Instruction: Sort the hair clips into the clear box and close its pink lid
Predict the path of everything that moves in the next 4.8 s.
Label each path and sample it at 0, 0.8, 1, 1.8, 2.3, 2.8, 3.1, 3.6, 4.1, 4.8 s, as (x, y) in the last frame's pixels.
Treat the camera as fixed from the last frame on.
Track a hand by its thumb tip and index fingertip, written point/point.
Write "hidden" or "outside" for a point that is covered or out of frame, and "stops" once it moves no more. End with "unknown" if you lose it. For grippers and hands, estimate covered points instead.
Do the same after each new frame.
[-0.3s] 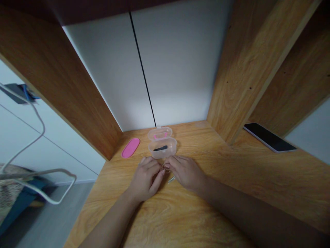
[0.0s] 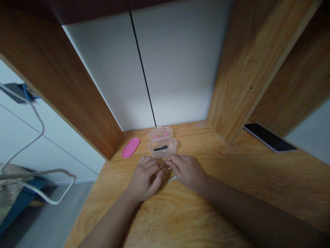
gold wire hair clip: (163, 170) (161, 169) (159, 166) (157, 162) (157, 159) (157, 158) (158, 159) (155, 158) (153, 160) (158, 166)
gold wire hair clip: hidden hidden hidden hidden hidden hidden hidden (168, 173) (171, 163) (166, 169)
left hand: (162, 171)/(159, 178) (162, 169)/(155, 177) (160, 168)/(157, 171) (157, 164)/(160, 159) (155, 164)/(160, 159) (153, 165)/(160, 158) (155, 163)/(159, 162) (153, 163)/(154, 170) (148, 162)/(151, 169) (164, 169)/(166, 164)
right hand: (169, 162)/(169, 165) (168, 167)/(170, 171) (175, 169)/(169, 170) (166, 170)/(161, 168) (171, 166)/(163, 165) (173, 166)/(160, 161) (170, 170)/(158, 169) (169, 173)/(163, 171) (171, 166)/(165, 161) (172, 164)/(165, 165)

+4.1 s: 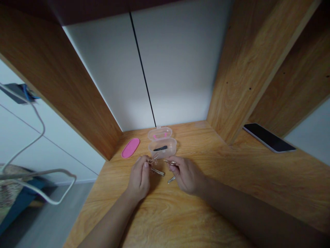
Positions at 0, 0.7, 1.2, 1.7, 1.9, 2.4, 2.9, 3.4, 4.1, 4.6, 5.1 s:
gold wire hair clip: (153, 161) (158, 166) (158, 162) (156, 157) (157, 155) (157, 153) (159, 154) (159, 154) (160, 158) (160, 160) (162, 165)
gold wire hair clip: (171, 163) (166, 170) (168, 165) (168, 157) (168, 155) (166, 153) (166, 153) (166, 153) (166, 156) (164, 160) (163, 164)
left hand: (147, 162)/(151, 170) (163, 170)/(165, 165) (159, 164)/(161, 161) (158, 165)/(158, 159) (158, 164)/(158, 158) (158, 163)/(154, 151) (159, 164)/(155, 148) (159, 165)/(154, 149) (162, 166)/(157, 151) (162, 167)/(161, 159) (163, 167)/(164, 166)
right hand: (171, 166)/(164, 161) (172, 165)/(164, 165) (171, 163)/(166, 162) (167, 162)/(168, 159) (167, 162)/(168, 153) (168, 161)/(168, 148) (168, 161)/(167, 147) (168, 161)/(167, 148) (167, 162)/(164, 150) (165, 165)/(161, 160) (165, 166)/(160, 163)

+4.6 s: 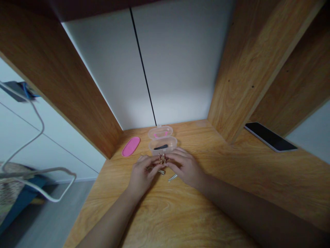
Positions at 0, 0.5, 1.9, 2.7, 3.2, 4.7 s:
gold wire hair clip: (164, 158) (164, 163) (166, 165) (167, 163) (168, 162) (167, 144)
left hand: (163, 165)/(162, 158) (164, 166)/(165, 164) (162, 166)/(162, 166) (162, 168)/(167, 162) (160, 165)/(163, 161) (156, 161)/(158, 150)
right hand: (166, 163)/(161, 159) (165, 164)/(161, 162) (163, 170)/(162, 160) (166, 167)/(163, 159) (165, 168)/(162, 158) (176, 145)/(175, 144)

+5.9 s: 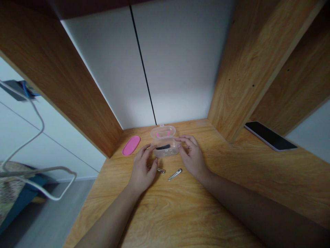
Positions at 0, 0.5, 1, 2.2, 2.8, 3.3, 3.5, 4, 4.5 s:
silver alligator hair clip: (161, 170) (161, 170) (161, 170) (158, 158) (152, 155) (159, 156) (161, 157) (163, 161) (156, 157)
silver alligator hair clip: (176, 174) (176, 174) (176, 174) (166, 172) (164, 167) (164, 164) (169, 160) (170, 161) (174, 153)
left hand: (155, 160)/(157, 147) (156, 168)/(160, 165) (159, 174)/(164, 171) (158, 161)/(156, 158) (152, 159)/(152, 152) (155, 161)/(159, 156) (157, 161)/(159, 159) (161, 164)/(164, 162) (160, 162)/(163, 164)
right hand: (180, 144)/(176, 140) (174, 162)/(171, 167) (169, 162)/(170, 170) (167, 173)/(162, 173) (166, 169)/(162, 170) (167, 164)/(160, 160) (167, 164)/(166, 157) (167, 164)/(167, 161) (173, 157)/(169, 158)

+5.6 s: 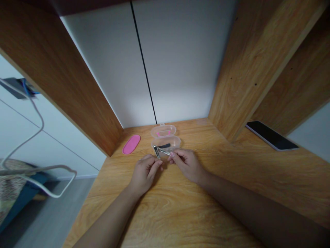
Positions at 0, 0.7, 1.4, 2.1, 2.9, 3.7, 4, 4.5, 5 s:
silver alligator hair clip: (157, 152) (158, 153) (159, 153) (160, 153) (163, 159) (167, 160) (168, 159) (167, 157) (179, 140)
silver alligator hair clip: (165, 152) (168, 151) (166, 151) (165, 152) (167, 158) (170, 159) (170, 158) (169, 157) (180, 140)
left hand: (160, 161)/(161, 170) (161, 162)/(160, 172) (160, 161)/(161, 171) (161, 162)/(163, 171) (163, 165)/(162, 173) (163, 165)/(165, 163) (162, 163)/(164, 163) (161, 162)/(163, 161) (158, 160)/(161, 156)
right hand: (170, 154)/(170, 163) (165, 162)/(168, 168) (167, 161)/(169, 167) (166, 163)/(167, 168) (166, 165)/(166, 166) (167, 162)/(164, 164) (165, 163)/(164, 157) (169, 159)/(165, 155) (180, 142)/(178, 140)

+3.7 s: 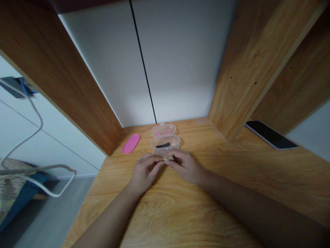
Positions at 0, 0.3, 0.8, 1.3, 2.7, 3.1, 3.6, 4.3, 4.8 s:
silver alligator hair clip: (167, 159) (168, 158) (166, 157) (178, 139) (166, 147) stops
silver alligator hair clip: (170, 158) (170, 157) (168, 156) (179, 139) (167, 147) stops
left hand: (163, 164)/(165, 163) (161, 162)/(163, 162) (161, 161)/(163, 160) (158, 159)/(160, 155) (154, 157)/(156, 153) (143, 157)/(145, 154) (147, 164)/(142, 158) (152, 166)/(151, 165) (158, 176)/(164, 171)
right hand: (166, 161)/(164, 163) (165, 162)/(164, 157) (169, 158)/(165, 154) (180, 141)/(178, 139) (179, 140)/(174, 137) (181, 140)/(175, 137) (182, 140)/(177, 138) stops

